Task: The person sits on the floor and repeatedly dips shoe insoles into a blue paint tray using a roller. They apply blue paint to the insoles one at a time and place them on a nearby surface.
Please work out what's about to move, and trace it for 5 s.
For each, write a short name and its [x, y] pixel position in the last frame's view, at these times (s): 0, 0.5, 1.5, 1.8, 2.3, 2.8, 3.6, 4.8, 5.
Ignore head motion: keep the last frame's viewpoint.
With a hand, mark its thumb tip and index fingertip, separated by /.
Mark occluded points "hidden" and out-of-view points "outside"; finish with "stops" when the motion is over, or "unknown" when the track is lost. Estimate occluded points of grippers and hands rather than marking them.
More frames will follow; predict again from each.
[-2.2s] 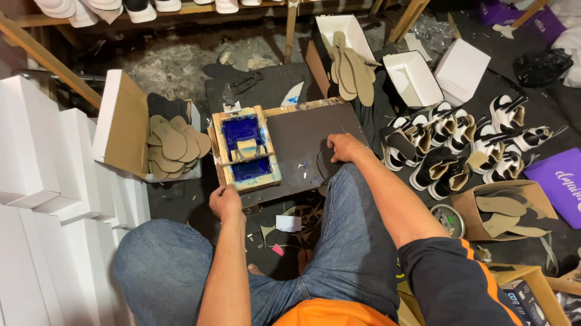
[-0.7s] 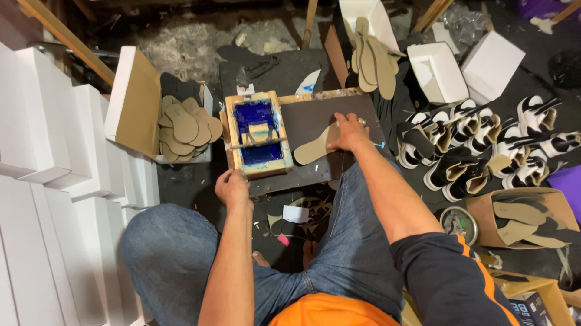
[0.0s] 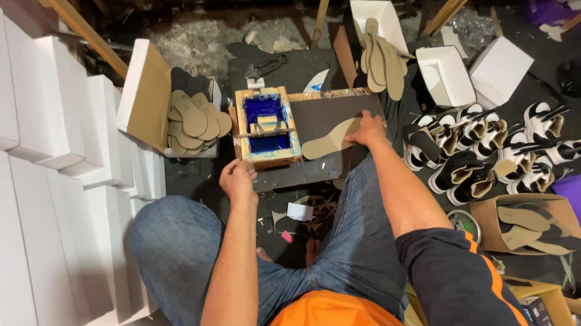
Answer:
small wooden squeegee with crossbar: [268, 126] [268, 126] [268, 126] [268, 126] [268, 126] [268, 126] [258, 136] [279, 142] [272, 128]
tan insole with black underside: [333, 139] [335, 143] [305, 134] [307, 135] [307, 140] [312, 138] [320, 136] stops
left hand: [245, 163]/[239, 162] [247, 151]/[242, 153] [247, 150]/[241, 152] [247, 151]/[241, 152] [250, 159]/[242, 160] [255, 173]/[246, 172] stops
right hand: [346, 139]/[365, 112] [346, 143]/[366, 120] [315, 138]/[318, 137] [316, 139]/[319, 138] [333, 130]/[339, 131] [299, 139]/[295, 130] [276, 137]/[272, 134] [279, 136]/[279, 143] [287, 127]/[273, 123]

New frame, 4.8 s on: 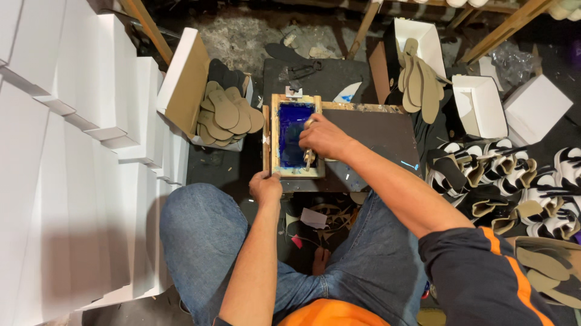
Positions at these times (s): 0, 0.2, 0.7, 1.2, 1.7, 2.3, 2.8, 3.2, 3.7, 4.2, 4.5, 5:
wooden screen printing frame with blue ink: [297, 136] [296, 135] [297, 132] [298, 128] [297, 131] [295, 131] [295, 135] [295, 134] [296, 134] [295, 135] [299, 129] [302, 121]
small wooden squeegee with crossbar: [310, 145] [302, 130] stops
tan insole with black underside: [346, 145] [346, 145] [338, 146] [332, 146] [362, 120] [244, 98] [248, 113] stops
tan insole with black underside: [382, 160] [382, 160] [382, 160] [382, 160] [382, 160] [382, 160] [384, 157] [379, 164] [418, 106] [358, 148] [350, 148] [336, 146]
left hand: [279, 172]/[269, 171] [278, 171]/[269, 170] [277, 164]/[267, 161] [274, 158]/[265, 158] [274, 163]/[266, 161] [274, 165]/[267, 162] [276, 167]/[267, 164] [277, 166]/[266, 165] [275, 167]/[265, 165] [274, 168]/[265, 165] [275, 161]/[265, 159] [275, 148]/[268, 150]
right hand: [307, 140]/[306, 146] [314, 132]/[302, 126] [327, 133]/[336, 116] [351, 149]/[354, 142] [397, 138]/[396, 133] [277, 117]/[282, 110] [387, 161]/[392, 145] [382, 167]/[385, 157] [428, 105]/[433, 104] [390, 149]/[391, 144] [376, 154]/[381, 140] [346, 142]/[346, 132]

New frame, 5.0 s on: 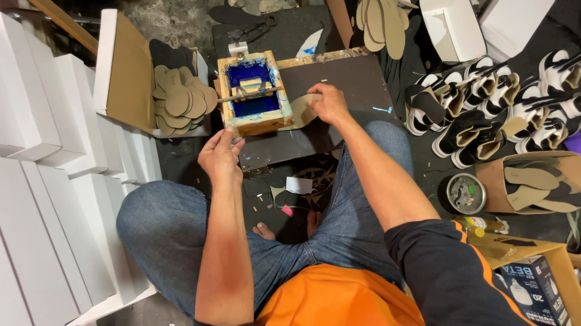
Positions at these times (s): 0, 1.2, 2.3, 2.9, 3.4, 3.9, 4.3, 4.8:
wooden screen printing frame with blue ink: [253, 91] [255, 101] [256, 108] stops
small wooden squeegee with crossbar: [251, 89] [251, 89] [252, 116] [263, 115] [252, 105] stops
tan insole with black underside: [299, 110] [291, 118] [291, 118] [291, 118] [291, 118] [299, 121] [313, 101] [248, 88]
left hand: [231, 128]/[226, 131] [240, 144]/[232, 144] [245, 149]/[238, 150] [246, 149]/[237, 150] [247, 149]/[238, 151] [239, 140]/[232, 142] [240, 140]/[231, 143] [245, 144]/[237, 145]
right hand: [311, 103]/[309, 92] [294, 89]/[290, 78] [263, 111]/[256, 115] [263, 117]/[262, 120] [257, 105]/[251, 96] [308, 115]/[317, 94] [338, 97]/[337, 94] [279, 96]/[278, 88]

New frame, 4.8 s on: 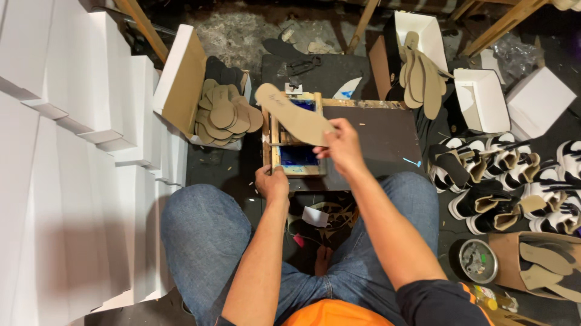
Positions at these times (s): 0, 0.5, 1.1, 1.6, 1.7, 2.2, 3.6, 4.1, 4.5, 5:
wooden screen printing frame with blue ink: [298, 134] [297, 133] [298, 134] [299, 133] [299, 134] [297, 132] [305, 122] [300, 131] stops
small wooden squeegee with crossbar: [290, 139] [290, 139] [290, 139] [290, 139] [290, 139] [290, 139] [290, 139] [290, 139] [293, 128] [297, 147]
tan insole with black underside: [296, 118] [223, 108] stops
tan insole with black underside: hidden hidden [376, 162] [393, 118] [397, 131] [366, 156] [341, 145] stops
left hand: [279, 167]/[270, 166] [279, 167]/[270, 167] [279, 167]/[269, 166] [278, 166]/[268, 164] [277, 166]/[267, 164] [276, 165]/[266, 164] [278, 150]/[266, 152] [278, 167]/[268, 164] [279, 171]/[271, 169] [279, 171]/[271, 169]
right hand: [328, 132]/[328, 124] [295, 131]/[295, 121] [375, 177]/[380, 151] [391, 129]/[393, 122] [383, 134]/[384, 127] [379, 165]/[399, 142] [348, 141]/[354, 132] [349, 127]/[350, 118] [305, 133]/[297, 125] [303, 144]/[300, 144]

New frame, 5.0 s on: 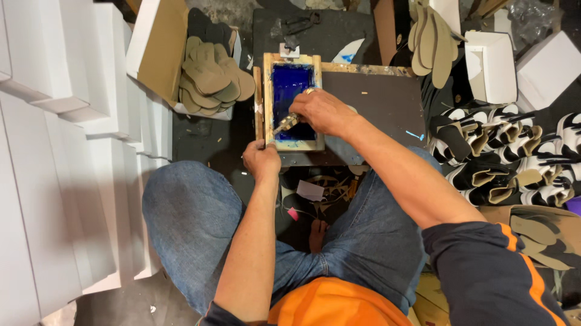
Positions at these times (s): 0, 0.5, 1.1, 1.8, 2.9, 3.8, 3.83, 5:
small wooden squeegee with crossbar: [292, 117] [297, 114] [297, 88] [298, 97] stops
tan insole with black underside: [344, 118] [344, 118] [344, 118] [337, 118] [342, 87] [217, 75] stops
bunch of black insoles: [440, 96] [440, 96] [440, 96] [440, 96] [440, 96] [440, 96] [440, 96] [453, 89]
left hand: [272, 142]/[264, 141] [273, 142]/[264, 142] [273, 142]/[263, 143] [270, 128]/[261, 128] [270, 136]/[261, 135] [264, 141]/[254, 138] [262, 141]/[251, 138] unknown
right hand: [299, 114]/[296, 114] [290, 111]/[295, 117] [310, 89]/[300, 86] [344, 126]/[354, 105] [373, 117]/[376, 108] [355, 150]/[355, 138] [366, 151]/[367, 139] [407, 121]/[426, 102]

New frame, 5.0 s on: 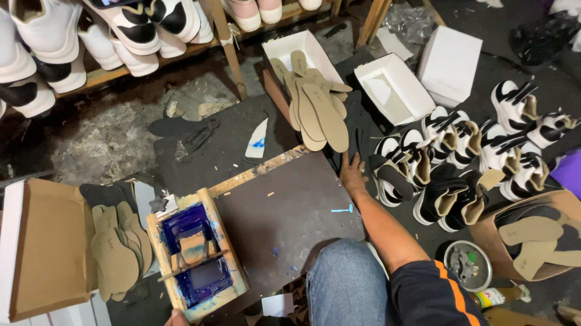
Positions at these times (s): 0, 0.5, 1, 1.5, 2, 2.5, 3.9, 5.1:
wooden screen printing frame with blue ink: hidden hidden [198, 253] [197, 245] [199, 238] [200, 237] [195, 247] [197, 243]
bunch of black insoles: [360, 131] [361, 129] [361, 127] [383, 132] [398, 151] [272, 183] [275, 191] [277, 206]
single black insole: hidden hidden hidden hidden hidden [376, 319] [376, 319] [413, 272]
right hand: [338, 176]/[346, 151] [348, 165]/[359, 146] [352, 165]/[362, 148] [385, 171]/[401, 158] [404, 199]/[426, 179] [311, 221]/[302, 186] [277, 222]/[293, 191] [426, 214]/[424, 207]

